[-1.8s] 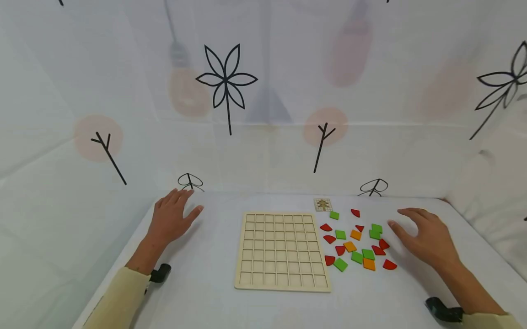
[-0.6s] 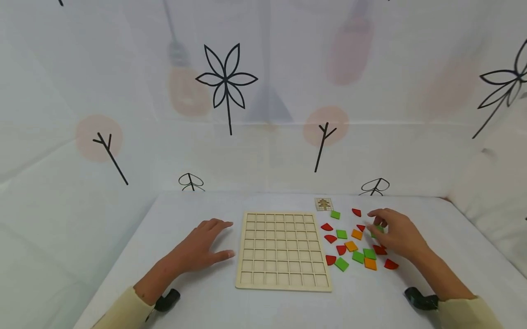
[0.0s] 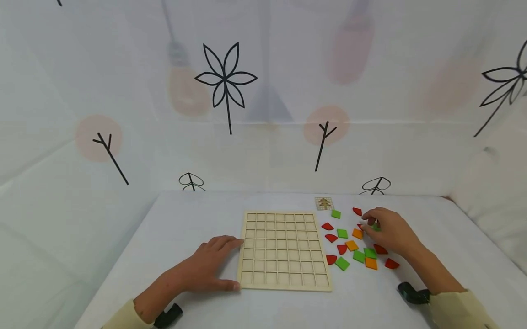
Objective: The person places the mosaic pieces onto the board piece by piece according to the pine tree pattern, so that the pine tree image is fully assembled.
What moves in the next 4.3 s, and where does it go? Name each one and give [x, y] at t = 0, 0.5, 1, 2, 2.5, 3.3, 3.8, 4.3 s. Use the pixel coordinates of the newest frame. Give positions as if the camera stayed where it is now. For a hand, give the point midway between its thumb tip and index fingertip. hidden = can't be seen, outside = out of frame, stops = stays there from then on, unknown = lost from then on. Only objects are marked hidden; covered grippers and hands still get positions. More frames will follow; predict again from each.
red triangle mosaic piece: [361, 227] [360, 225] [361, 225] [361, 226] [362, 227] [354, 224] [335, 220] [315, 218]
right hand: [371, 228] [368, 231] [369, 230] [368, 231] [369, 232] [362, 229] [343, 223] [324, 220]

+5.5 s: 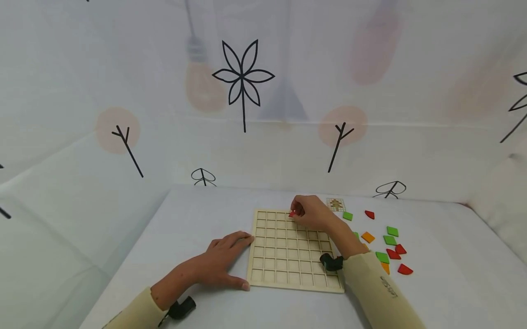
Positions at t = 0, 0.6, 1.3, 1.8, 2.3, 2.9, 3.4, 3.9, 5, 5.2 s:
red quarter-circle mosaic piece: [342, 240] [342, 240] [342, 240] [342, 240] [342, 240] [342, 240] [342, 240] [341, 240] [334, 236] [329, 234]
right hand: [300, 216] [299, 217] [298, 217] [309, 217] [329, 222] [343, 238] [346, 244] [348, 246] [339, 240] [333, 239]

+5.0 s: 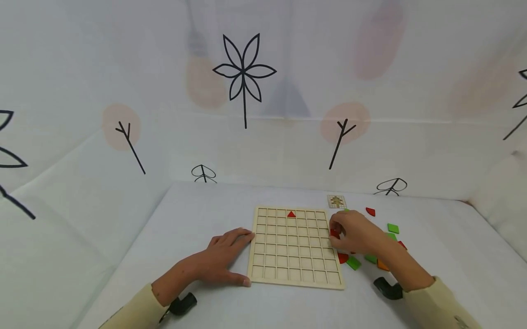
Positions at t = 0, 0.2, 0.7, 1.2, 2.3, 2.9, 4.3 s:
red quarter-circle mosaic piece: [335, 233] [330, 232] [316, 226] [308, 221] [301, 221] stops
right hand: [340, 237] [334, 236] [320, 230] [312, 225] [308, 225] [313, 224] [359, 249]

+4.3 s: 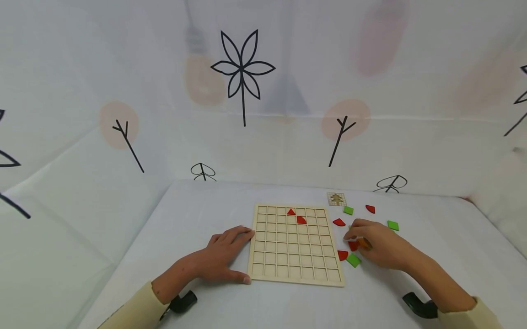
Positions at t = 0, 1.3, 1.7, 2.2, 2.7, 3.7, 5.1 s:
red quarter-circle mosaic piece: [339, 222] [339, 222] [339, 222] [339, 232] stops
right hand: [359, 247] [348, 251] [344, 230] [348, 235] [347, 238] [352, 240] [347, 239]

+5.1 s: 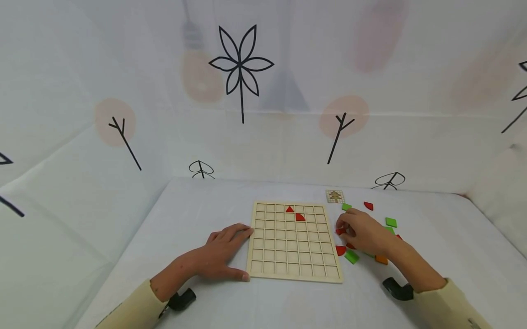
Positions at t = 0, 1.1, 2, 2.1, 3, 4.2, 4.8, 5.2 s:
red quarter-circle mosaic piece: [340, 231] [317, 225] [286, 213] [283, 210] [280, 217] stops
right hand: [346, 236] [324, 226] [295, 210] [292, 209] [288, 213] [293, 217] [305, 222] [316, 225]

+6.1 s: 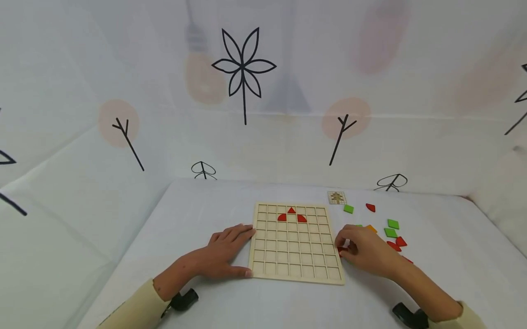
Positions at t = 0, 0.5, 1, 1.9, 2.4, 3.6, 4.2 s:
right hand: [345, 251] [348, 254] [351, 260] [350, 257] [350, 257] [366, 267] [358, 257]

